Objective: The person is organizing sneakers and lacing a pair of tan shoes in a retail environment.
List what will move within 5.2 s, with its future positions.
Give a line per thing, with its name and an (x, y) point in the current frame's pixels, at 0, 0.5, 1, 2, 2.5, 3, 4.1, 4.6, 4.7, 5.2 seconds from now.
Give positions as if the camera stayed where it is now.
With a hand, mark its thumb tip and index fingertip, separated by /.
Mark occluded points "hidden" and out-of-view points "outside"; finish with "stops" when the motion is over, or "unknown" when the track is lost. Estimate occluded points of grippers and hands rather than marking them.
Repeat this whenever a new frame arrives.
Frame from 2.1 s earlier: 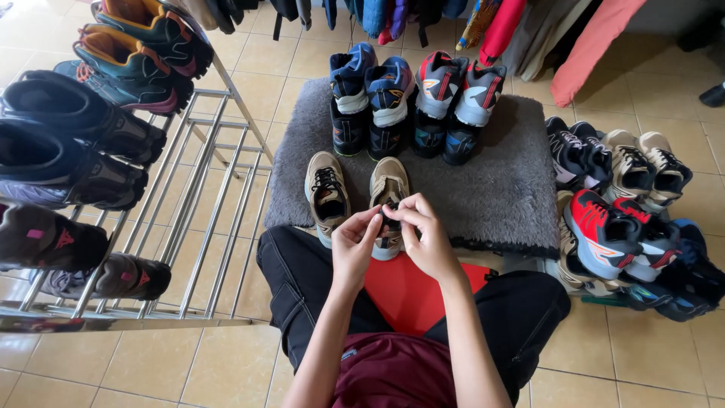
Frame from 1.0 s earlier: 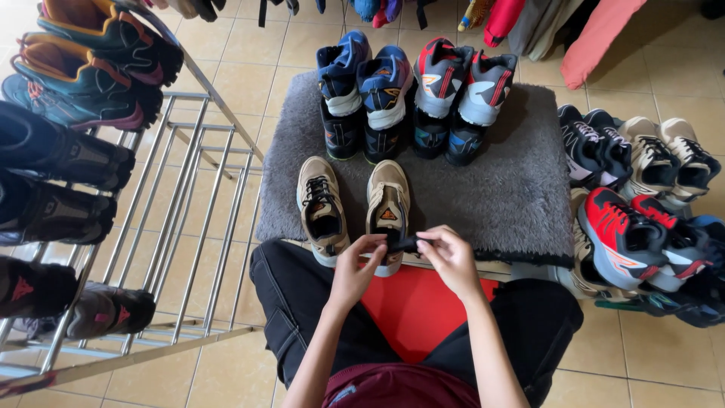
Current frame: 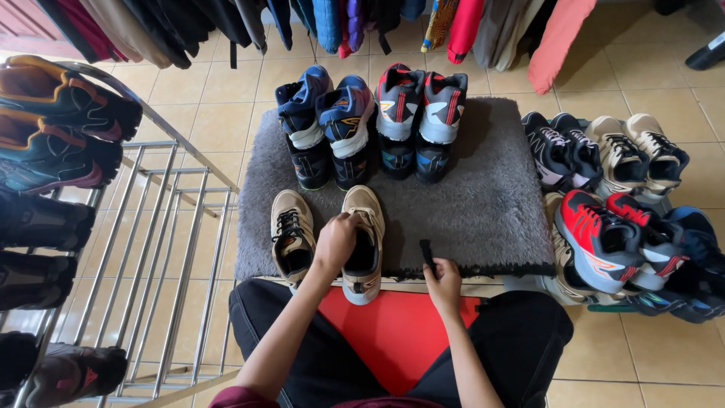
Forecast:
bundled black shoelace: (427, 254) (380, 251) hidden hidden hidden hidden (414, 232) stops
left hand: (356, 227)/(359, 226) (356, 221)/(349, 208) (352, 243)/(346, 219) (344, 253)/(342, 240) (342, 252)/(343, 250) (337, 256)/(339, 251) (348, 196)/(344, 201) (355, 221)/(354, 220) (355, 237)/(352, 227) (333, 241)/(338, 230)
right hand: (426, 265)/(434, 259) (374, 266)/(385, 267) (374, 255)/(381, 243) (369, 243)/(370, 251) (363, 245)/(369, 242) (363, 244)/(360, 237) (375, 261)/(385, 242) (359, 257)/(361, 251) (366, 253)/(367, 247) (361, 256)/(357, 237)

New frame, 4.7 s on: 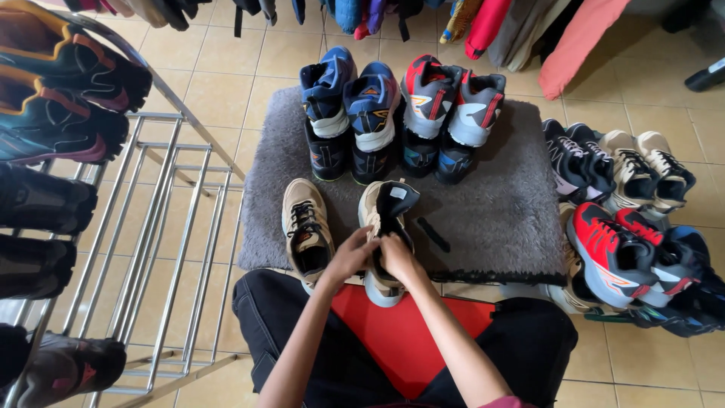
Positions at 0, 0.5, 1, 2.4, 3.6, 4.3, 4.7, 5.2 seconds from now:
tan sneaker without laces: (385, 239) (378, 242) (380, 248) (396, 250) (396, 250) (396, 250) (391, 246) (385, 246)
black insole with white underside: hidden hidden (389, 251) (422, 281) (386, 249) (400, 300) (414, 302) (385, 267)
left hand: (381, 239)/(374, 226) (358, 242)/(361, 229) (364, 248)/(365, 231) (403, 257)/(416, 244) (370, 241)/(356, 216) (367, 245)/(365, 225) (374, 248)/(382, 234) (366, 253)/(374, 239)
right hand: (380, 252)/(381, 246) (378, 255)/(374, 235) (384, 229)/(375, 231) (403, 298)/(389, 271) (398, 285)/(399, 266) (391, 312)/(399, 263) (398, 290)/(403, 285) (378, 246)/(386, 249)

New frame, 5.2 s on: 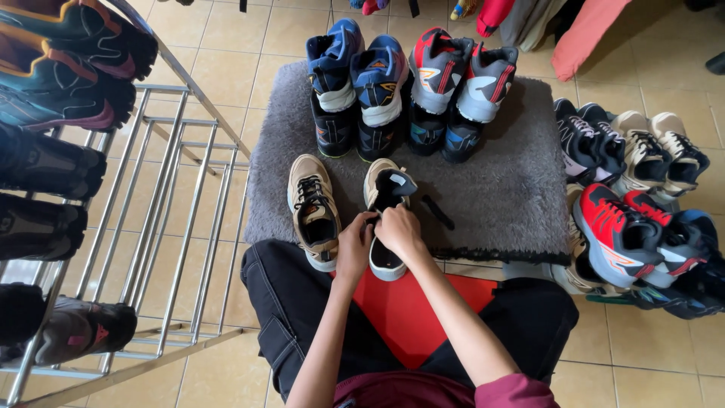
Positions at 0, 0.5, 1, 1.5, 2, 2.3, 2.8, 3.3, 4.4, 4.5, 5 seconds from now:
tan sneaker without laces: (387, 215) (387, 214) (389, 213) (388, 212) (390, 212) (392, 210) (395, 210) (394, 212) (399, 207) stops
left hand: (368, 226)/(377, 212) (370, 227)/(371, 223) (372, 227)/(372, 224) (371, 225)/(373, 221) (375, 227)/(376, 224) (375, 227)/(377, 224) (376, 228)/(376, 225) (377, 226)/(372, 226) (385, 227)/(380, 228) stops
right hand: (381, 221)/(388, 224) (383, 211)/(393, 196) (388, 210)/(391, 209) (384, 232)/(385, 227) (392, 237)/(393, 210) (395, 229)/(397, 219) (384, 228)/(407, 209) (400, 234)/(405, 228) (405, 241)/(397, 222) (406, 240)/(398, 217) (384, 219)/(380, 207)

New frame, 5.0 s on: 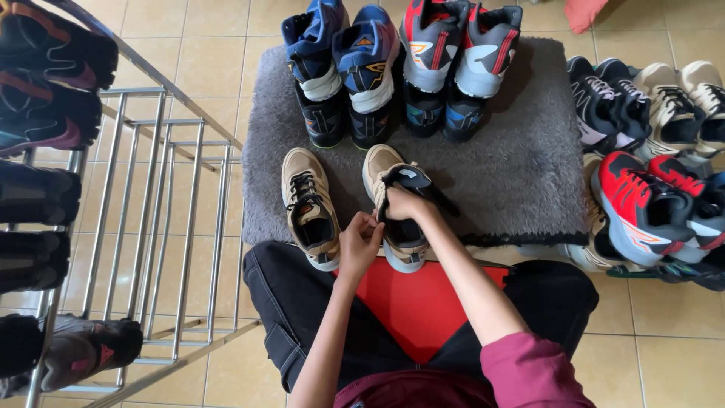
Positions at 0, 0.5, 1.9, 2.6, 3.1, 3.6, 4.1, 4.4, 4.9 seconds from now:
tan sneaker without laces: (397, 206) (393, 207) (395, 210) (395, 206) (414, 208) (521, 176) stops
tan sneaker with black laces: (309, 207) (309, 207) (309, 207) (309, 207) (309, 207) (308, 205) (373, 217) stops
left hand: (381, 224)/(376, 227) (378, 224)/(373, 226) (385, 209)/(372, 168) (383, 215)/(388, 210) (355, 247)/(363, 230) (334, 256)/(321, 242) (386, 285)/(384, 267) (360, 242)/(361, 234) (369, 227)/(365, 220)
right hand: (381, 215)/(377, 201) (389, 222)/(388, 215) (410, 207)/(427, 163) (417, 229)/(406, 217) (418, 269)/(437, 255) (498, 216)/(528, 205) (475, 236)/(488, 226) (400, 248)/(396, 243) (394, 221)/(397, 225)

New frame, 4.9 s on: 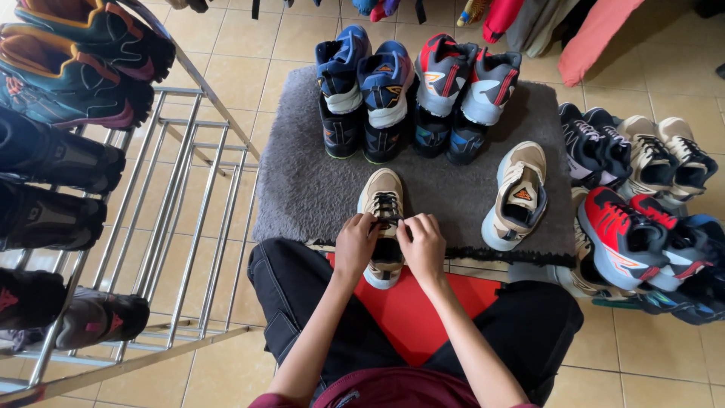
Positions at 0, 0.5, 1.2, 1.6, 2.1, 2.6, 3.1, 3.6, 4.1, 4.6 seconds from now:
tan sneaker with black laces: (383, 226) (382, 228) (381, 228) (382, 231) (379, 229) (399, 216) (322, 222) (338, 209) (369, 210) (373, 211)
left hand: (378, 228)/(375, 222) (378, 229)/(375, 224) (385, 223)/(379, 218) (375, 225)/(366, 221) (356, 223)/(351, 226) (389, 219)/(373, 200) (328, 232)/(281, 233) (361, 240)/(292, 224) (394, 233)/(351, 209) (348, 226)/(341, 212)
right hand: (402, 222)/(405, 226) (425, 226)/(418, 217) (395, 224)/(393, 210) (397, 224)/(397, 210) (406, 235)/(402, 220) (428, 249)/(428, 259) (454, 257)/(460, 259) (413, 263)/(410, 245) (425, 249)/(435, 246) (451, 273)/(430, 263)

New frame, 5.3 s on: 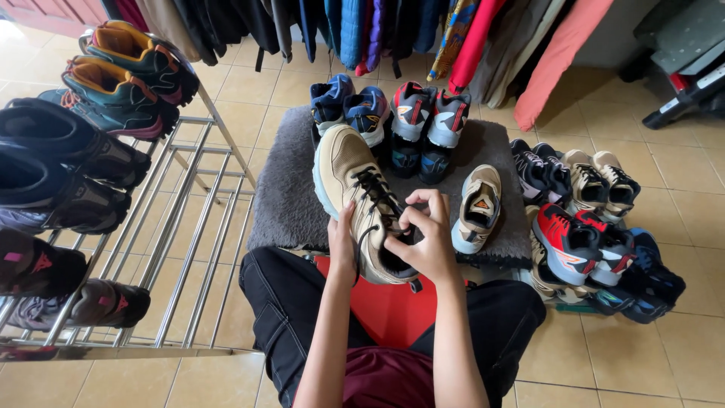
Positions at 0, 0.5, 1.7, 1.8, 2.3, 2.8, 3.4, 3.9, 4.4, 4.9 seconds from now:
tan sneaker with black laces: (365, 204) (367, 199) (342, 196) (341, 194) (339, 196) (347, 197) (340, 194) (352, 194) (366, 210) (373, 210)
left hand: (352, 196)/(346, 194) (357, 206)/(344, 202) (347, 201)/(325, 192) (349, 202)/(322, 194) (350, 205)/(324, 195) (361, 209)/(332, 194) (350, 204)/(323, 193) (364, 202)/(324, 186) (369, 196)/(342, 187) (373, 198)/(345, 190)
right hand: (392, 236)/(410, 234) (435, 197)/(423, 205) (459, 202)/(460, 204) (452, 203)/(451, 200) (390, 229)/(383, 214) (393, 243)/(381, 223) (424, 217)/(428, 215) (404, 220)/(417, 187) (416, 209)/(413, 230) (397, 248)/(395, 228)

